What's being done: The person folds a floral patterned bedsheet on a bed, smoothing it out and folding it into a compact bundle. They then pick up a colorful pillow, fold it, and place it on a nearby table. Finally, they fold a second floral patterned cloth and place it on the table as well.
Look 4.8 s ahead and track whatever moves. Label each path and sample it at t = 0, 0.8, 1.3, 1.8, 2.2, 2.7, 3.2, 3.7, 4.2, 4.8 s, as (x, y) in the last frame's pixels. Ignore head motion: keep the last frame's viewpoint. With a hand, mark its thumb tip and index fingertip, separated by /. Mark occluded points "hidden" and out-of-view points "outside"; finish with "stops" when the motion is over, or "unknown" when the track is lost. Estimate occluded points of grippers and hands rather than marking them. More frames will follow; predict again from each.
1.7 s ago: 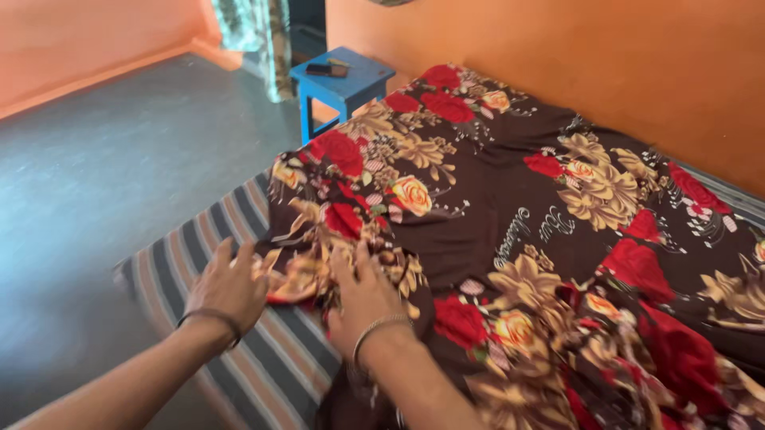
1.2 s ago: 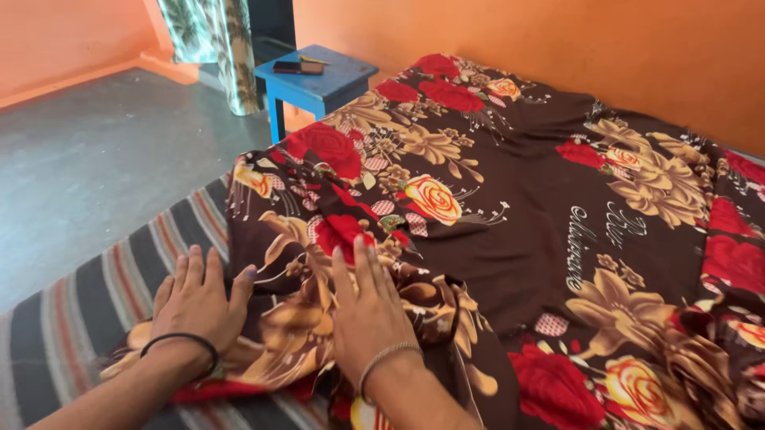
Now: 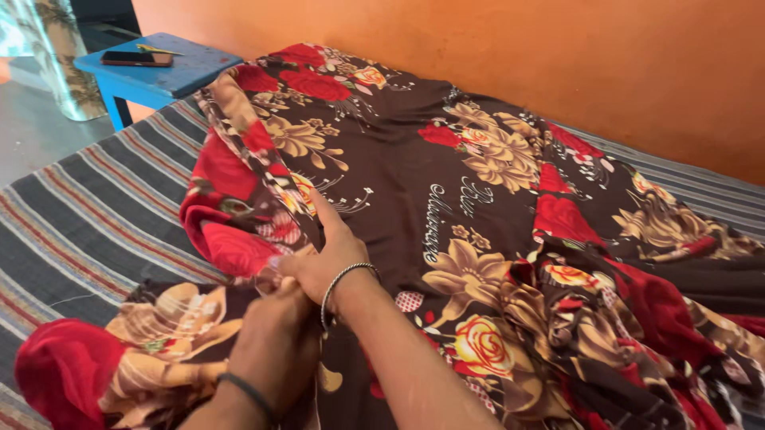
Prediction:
brown bedsheet with red and gold flowers: (430, 239) (456, 249) (491, 264) (536, 277) (559, 274) (524, 234) (509, 216) (537, 229) (593, 262) (617, 262)
left hand: (318, 315)/(328, 300) (281, 252)/(244, 201) (391, 220)/(378, 234) (458, 415)/(445, 409) (494, 369)/(483, 352) (396, 220)/(373, 179) (379, 193)/(358, 161) (435, 238)/(457, 209) (544, 325)/(569, 298) (629, 245)/(593, 197)
right hand: (276, 261)/(314, 193) (342, 277)/(336, 239) (415, 299)/(411, 270) (499, 324)/(507, 319) (500, 329)/(511, 296) (420, 279)/(447, 220) (431, 247)/(432, 207) (489, 259)/(476, 225) (570, 322)/(570, 288) (621, 313)/(685, 258)

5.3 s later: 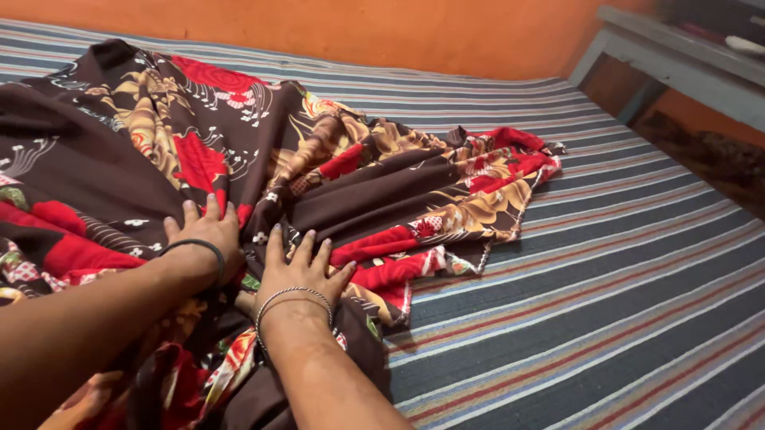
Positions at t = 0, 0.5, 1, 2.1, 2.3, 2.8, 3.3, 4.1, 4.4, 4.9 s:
brown bedsheet with red and gold flowers: (245, 215) (252, 245) (234, 276) (295, 220) (284, 231) (345, 255) (334, 247) (367, 298) (379, 325) (391, 384)
left hand: (240, 250)/(229, 201) (241, 266)/(243, 221) (75, 301)/(88, 227) (358, 237)/(353, 208) (357, 242)/(357, 220) (307, 256)/(308, 229) (254, 190)/(212, 138) (324, 288)/(292, 251) (310, 289)/(274, 246) outside
right hand: (240, 301)/(282, 223) (300, 279)/(299, 230) (148, 352)/(118, 245) (370, 264)/(417, 225) (381, 255)/(420, 225) (293, 236)/(324, 219) (252, 213)/(289, 163) (310, 316)/(325, 272) (369, 416)/(376, 331) outside

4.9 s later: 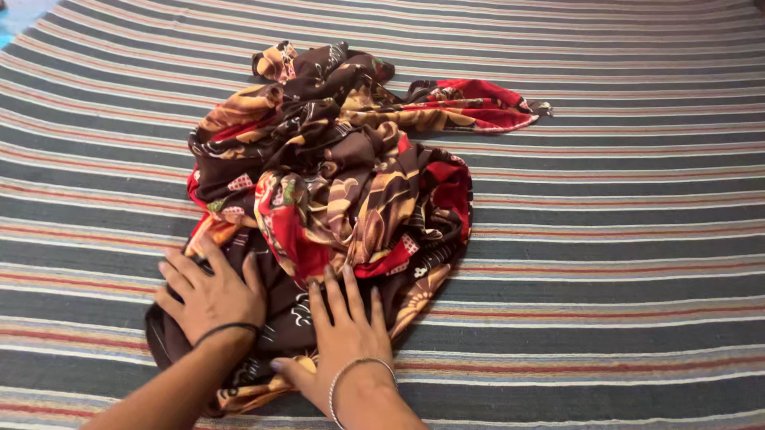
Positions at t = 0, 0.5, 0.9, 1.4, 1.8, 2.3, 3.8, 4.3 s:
brown bedsheet with red and gold flowers: (329, 209) (346, 165) (351, 152) (369, 157) (373, 166) (314, 205) hidden hidden
left hand: (250, 255)/(201, 234) (284, 117)/(254, 112) (363, 142)/(336, 130) (380, 133)/(364, 79) (387, 144)/(381, 125) (319, 165)/(312, 153) unknown
right hand: (279, 368)/(318, 278) (388, 168)/(398, 163) (347, 155)/(400, 94) (361, 172)/(402, 138) (364, 186)/(411, 150) (317, 245)/(358, 190) unknown

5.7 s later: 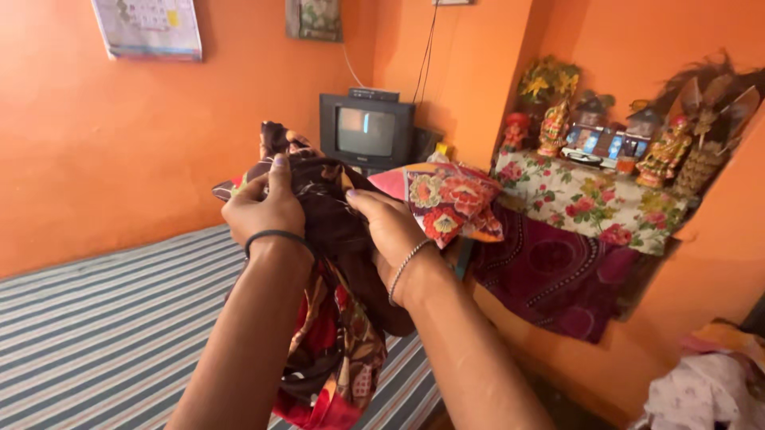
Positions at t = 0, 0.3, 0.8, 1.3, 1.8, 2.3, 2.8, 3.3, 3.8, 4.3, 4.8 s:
brown bedsheet with red and gold flowers: (329, 257) (358, 198) (397, 132) (436, 126) (445, 133) (453, 128) (457, 117) (445, 154) (436, 172) (448, 160) (452, 160)
left hand: (282, 157)/(279, 179) (314, 112)/(312, 132) (360, 50)/(358, 72) (403, 47)/(395, 60) (414, 53)/(406, 71) (429, 66)/(423, 80) (429, 71)/(429, 79) (408, 128)/(408, 132) (407, 140)/(393, 141) (467, 154)/(460, 135) (447, 164)/(440, 151)
right hand: (351, 196)/(339, 196) (376, 144)/(365, 146) (419, 81)/(409, 84) (465, 70)/(453, 75) (492, 98)/(480, 93) (494, 117)/(484, 114) (488, 111)/(481, 113) (481, 146)/(469, 151) (476, 154)/(464, 160) (476, 153)/(466, 155) (481, 148)/(482, 134)

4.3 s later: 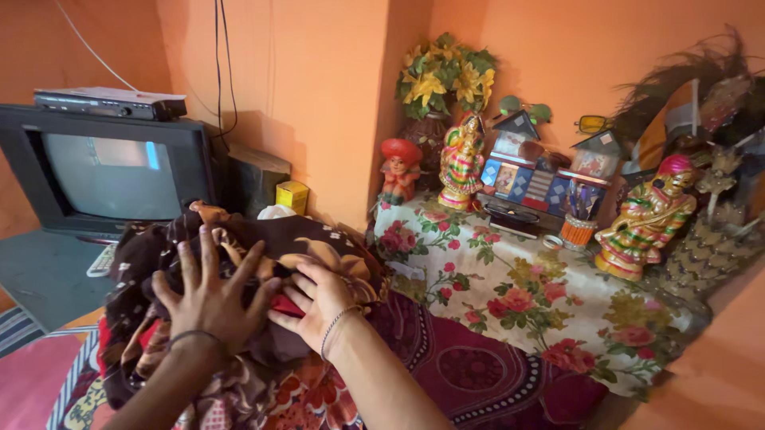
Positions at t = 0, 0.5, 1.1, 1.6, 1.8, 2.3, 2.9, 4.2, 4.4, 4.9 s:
brown bedsheet with red and gold flowers: (239, 299) (248, 298) (254, 297) (238, 304) (230, 311) (242, 305) (251, 320) (249, 348) (250, 349) (243, 401)
left hand: (277, 283)/(261, 236) (258, 283)/(244, 250) (275, 292)/(262, 253) (240, 305)/(223, 273) (238, 307)/(221, 269) (233, 303)/(211, 264) (226, 337)/(202, 292) (255, 390)/(238, 333) (254, 397)/(242, 336) outside/(216, 389)
right hand: (308, 264)/(295, 259) (299, 283)/(298, 245) (276, 339)/(282, 287) (262, 376)/(274, 302) (258, 386)/(290, 309) outside/(275, 340) outside/(286, 350) outside/(312, 372) outside/(307, 377) outside

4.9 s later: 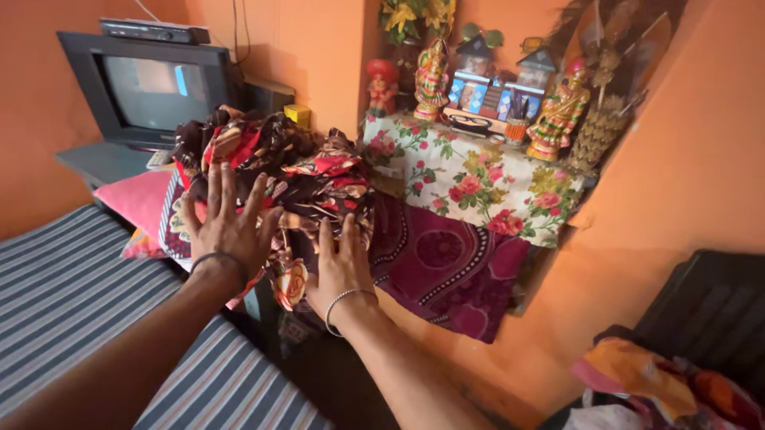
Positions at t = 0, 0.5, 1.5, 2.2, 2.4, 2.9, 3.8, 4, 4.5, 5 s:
brown bedsheet with red and gold flowers: (277, 185) (311, 242) (311, 242) (311, 242) (311, 242) hidden hidden hidden hidden hidden
left hand: (277, 216)/(261, 175) (314, 284)/(286, 235) (442, 347)/(415, 292) (648, 416)/(628, 357) outside/(648, 384) (630, 417)/(626, 401) (605, 415)/(579, 410) (632, 396)/(613, 386) (687, 365)/(685, 371) (695, 382)/(669, 339)
right hand: (314, 275)/(330, 217) (356, 351)/(370, 275) (444, 409)/(465, 331) outside/(643, 388) outside/(670, 412) outside/(673, 427) outside/(687, 413) outside/(690, 428) (726, 429)/(727, 419) outside

